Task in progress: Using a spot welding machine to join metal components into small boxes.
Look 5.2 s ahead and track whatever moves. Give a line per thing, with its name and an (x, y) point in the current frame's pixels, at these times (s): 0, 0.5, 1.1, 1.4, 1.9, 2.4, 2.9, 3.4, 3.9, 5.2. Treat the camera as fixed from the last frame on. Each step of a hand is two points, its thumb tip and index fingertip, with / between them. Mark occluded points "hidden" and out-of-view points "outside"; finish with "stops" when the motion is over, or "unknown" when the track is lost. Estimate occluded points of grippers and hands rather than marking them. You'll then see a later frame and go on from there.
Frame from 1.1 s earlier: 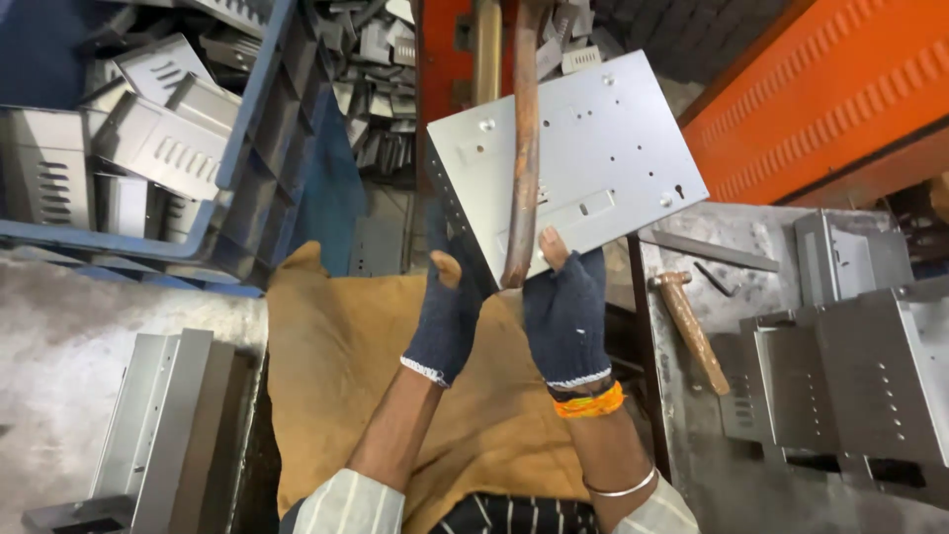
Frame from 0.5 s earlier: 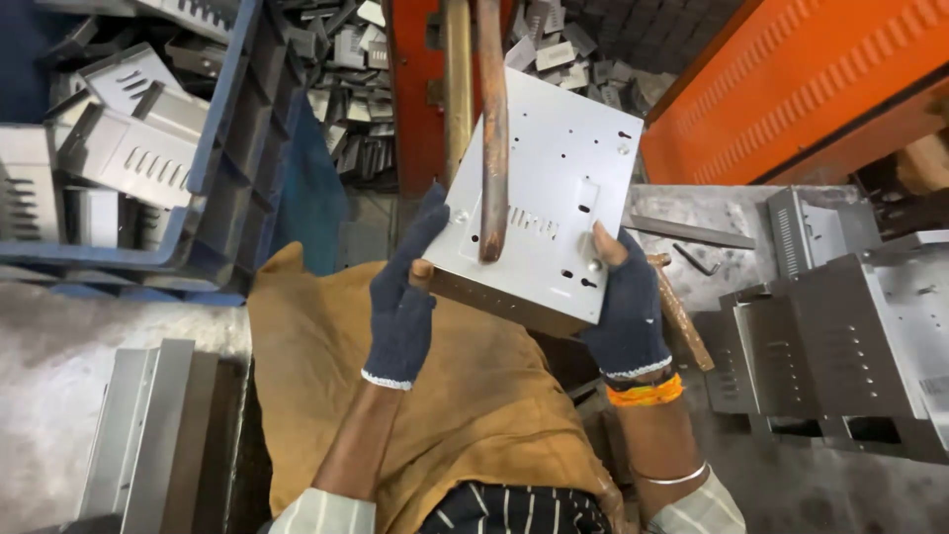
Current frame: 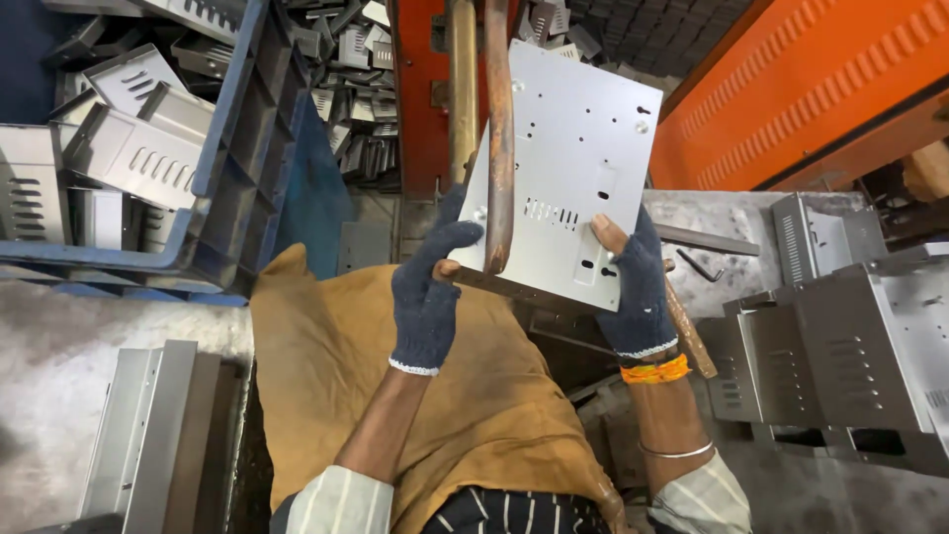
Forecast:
perforated sheet-metal box: (560, 178) (554, 175) (553, 159) (533, 158) (487, 163) (448, 157) (492, 281) (575, 234) (573, 220) (382, 224)
left hand: (454, 255)/(472, 234) (459, 263)/(469, 238) (516, 287)/(480, 224) (475, 282)/(440, 211) (401, 290)/(392, 225) (366, 281)/(366, 261) (439, 246)/(393, 205) (478, 288)/(455, 193) (476, 264)/(452, 187) (452, 219)/(407, 229)
right hand: (600, 220)/(595, 182) (595, 219)/(585, 179) (607, 187)/(592, 149) (594, 191)/(579, 156) (541, 197)/(528, 157) (514, 197)/(506, 163) (535, 229)/(553, 213) (516, 241)/(537, 251) (515, 228)/(535, 241) (489, 284)/(518, 200)

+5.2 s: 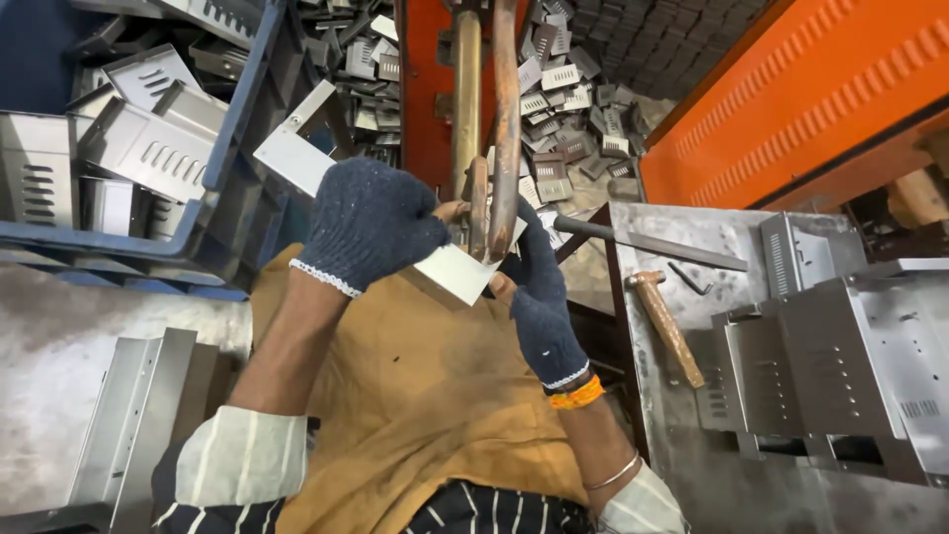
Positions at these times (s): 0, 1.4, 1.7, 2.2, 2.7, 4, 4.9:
perforated sheet-metal box: (389, 215) (400, 264) (463, 347) outside outside hidden hidden
bent sheet-metal chassis: (160, 427) (160, 427) (160, 427) hidden hidden (118, 426) (333, 312)
left hand: (455, 214)/(412, 222) (470, 254)/(445, 264) (515, 331)/(493, 343) (834, 473)/(874, 438) (783, 373)/(793, 366) (141, 437)/(81, 410) (201, 191)/(201, 191)
right hand: (488, 275)/(518, 200) (516, 304)/(544, 225) (599, 304)/(563, 269) outside outside (176, 461)/(102, 398) (382, 385)/(425, 343)

